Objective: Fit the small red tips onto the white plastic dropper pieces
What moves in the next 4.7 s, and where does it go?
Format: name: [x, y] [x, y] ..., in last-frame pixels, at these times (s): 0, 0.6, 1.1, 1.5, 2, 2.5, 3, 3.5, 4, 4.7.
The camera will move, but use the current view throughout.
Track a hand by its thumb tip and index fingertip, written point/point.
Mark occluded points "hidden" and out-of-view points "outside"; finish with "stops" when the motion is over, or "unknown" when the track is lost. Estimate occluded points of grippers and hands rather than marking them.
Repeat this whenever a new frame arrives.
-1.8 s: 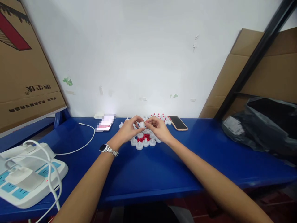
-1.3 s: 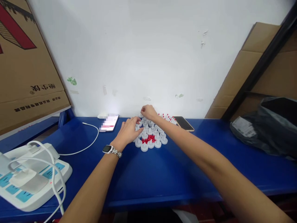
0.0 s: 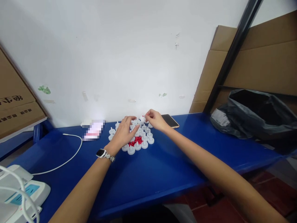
white plastic dropper piece: [142, 120] [142, 126] [128, 123] [132, 128] [136, 128] [142, 121] hidden hidden hidden hidden
left hand: [140, 126]/[138, 120] [144, 129]/[144, 123] [129, 117]/[129, 126] [135, 131]/[135, 126] [139, 131]/[136, 125] [138, 133]/[136, 133] [139, 132]/[137, 133] [141, 129]/[140, 122] [144, 130]/[144, 122] [137, 120]/[136, 129]
right hand: [145, 117]/[146, 118] [146, 119]/[148, 130] [148, 119]/[150, 129] [139, 127]/[138, 130] [139, 121]/[139, 122] [140, 114]/[139, 116] [143, 116]/[143, 117] [142, 122]/[143, 125] [145, 120]/[146, 130] [142, 120]/[144, 131]

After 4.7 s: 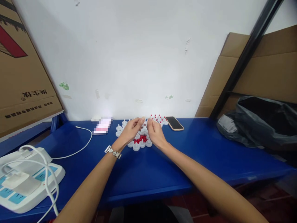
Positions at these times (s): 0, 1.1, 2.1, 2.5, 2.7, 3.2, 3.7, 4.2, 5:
white plastic dropper piece: [143, 121] [143, 127] [136, 135] [136, 134] hidden hidden hidden hidden hidden
white plastic dropper piece: hidden hidden hidden [155, 125] [155, 125] [146, 123] [148, 123] [139, 122] [159, 134]
left hand: [144, 118]/[142, 126] [138, 134]/[137, 135] [132, 128]/[134, 129] [139, 124]/[139, 125] [146, 122]/[146, 125] [146, 127]/[147, 120] [150, 127]/[151, 120] [141, 124]/[140, 120] [153, 126]/[151, 127]
right hand: [149, 118]/[150, 129] [145, 124]/[147, 124] [137, 132]/[135, 134] [155, 120]/[155, 120] [157, 121]/[158, 121] [149, 118]/[150, 124] [151, 118]/[150, 127] [144, 125]/[144, 131] [160, 131]/[160, 131]

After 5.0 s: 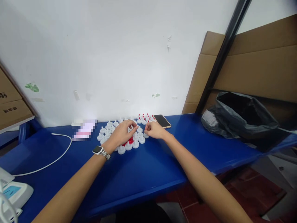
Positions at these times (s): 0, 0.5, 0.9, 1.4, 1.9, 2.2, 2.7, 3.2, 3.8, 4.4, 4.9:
white plastic dropper piece: hidden [147, 124] [133, 123] [133, 125] [126, 125] [133, 126] [145, 130] hidden hidden hidden hidden
white plastic dropper piece: hidden hidden hidden hidden hidden hidden hidden [143, 120] [133, 125] [129, 121] [123, 122]
left hand: [138, 127]/[137, 128] [138, 126]/[139, 128] [135, 127]/[134, 119] [135, 129]/[136, 122] [128, 126]/[128, 122] [135, 128]/[134, 123] [140, 124]/[141, 125] [135, 125]/[136, 126] [136, 129]/[135, 121] [131, 120]/[131, 127] [123, 125]/[124, 120]
right hand: [146, 131]/[147, 131] [148, 123]/[148, 123] [136, 118]/[140, 123] [135, 118]/[138, 129] [131, 127]/[132, 131] [137, 121]/[138, 123] [145, 125]/[145, 127] [143, 118]/[144, 118] [136, 120]/[138, 129] [133, 118]/[136, 129] [128, 127]/[132, 132]

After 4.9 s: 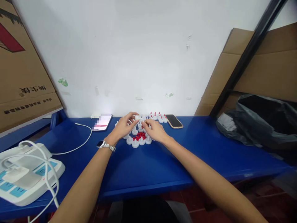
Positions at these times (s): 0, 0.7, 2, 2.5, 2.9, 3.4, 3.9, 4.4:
white plastic dropper piece: [138, 118] [157, 120] hidden hidden hidden hidden hidden hidden
white plastic dropper piece: hidden hidden [148, 120] [145, 117] [137, 119] [154, 116] [152, 122] hidden
left hand: [138, 120]/[139, 116] [154, 120]/[153, 119] [151, 124]/[150, 118] [145, 116]/[145, 119] [139, 120]/[139, 116] [150, 118]/[149, 116] [148, 119]/[149, 120] [149, 119]/[149, 120]
right hand: [143, 122]/[145, 128] [159, 117]/[158, 119] [150, 116]/[151, 125] [151, 113]/[151, 125] [143, 122]/[145, 128] [155, 114]/[155, 116] [152, 117]/[152, 119] [155, 114]/[155, 115]

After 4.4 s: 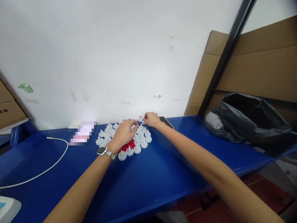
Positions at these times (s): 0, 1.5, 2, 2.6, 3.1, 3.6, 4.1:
white plastic dropper piece: [144, 122] [123, 128] [135, 126] [140, 123] hidden hidden hidden
left hand: [137, 126]/[138, 126] [125, 130]/[124, 127] [136, 133]/[133, 126] [134, 131]/[132, 132] [133, 129]/[132, 126] [138, 130]/[137, 122] [137, 128]/[136, 125]
right hand: [145, 118]/[145, 119] [131, 131]/[134, 138] [138, 122]/[138, 123] [140, 118]/[140, 118] [138, 117]/[138, 117] [138, 122]/[139, 128] [138, 120]/[137, 132]

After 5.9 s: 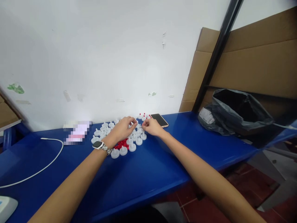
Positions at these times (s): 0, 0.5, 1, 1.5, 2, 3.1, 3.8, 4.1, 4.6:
white plastic dropper piece: hidden [145, 119] [141, 117] [124, 126] hidden hidden hidden hidden hidden
white plastic dropper piece: hidden hidden hidden hidden hidden hidden [145, 118] [127, 125] [124, 125]
left hand: [137, 123]/[137, 125] [145, 115]/[145, 114] [139, 115]/[139, 116] [123, 129]/[121, 135] [116, 126]/[114, 134] [140, 123]/[139, 125] [145, 115]/[144, 117] [125, 122]/[125, 124] [123, 122]/[123, 133]
right hand: [144, 127]/[143, 127] [149, 124]/[147, 123] [145, 119]/[145, 119] [126, 124]/[125, 134] [133, 125]/[132, 129] [147, 137]/[147, 135] [148, 117]/[148, 120] [126, 118]/[127, 127] [126, 126]/[127, 131]

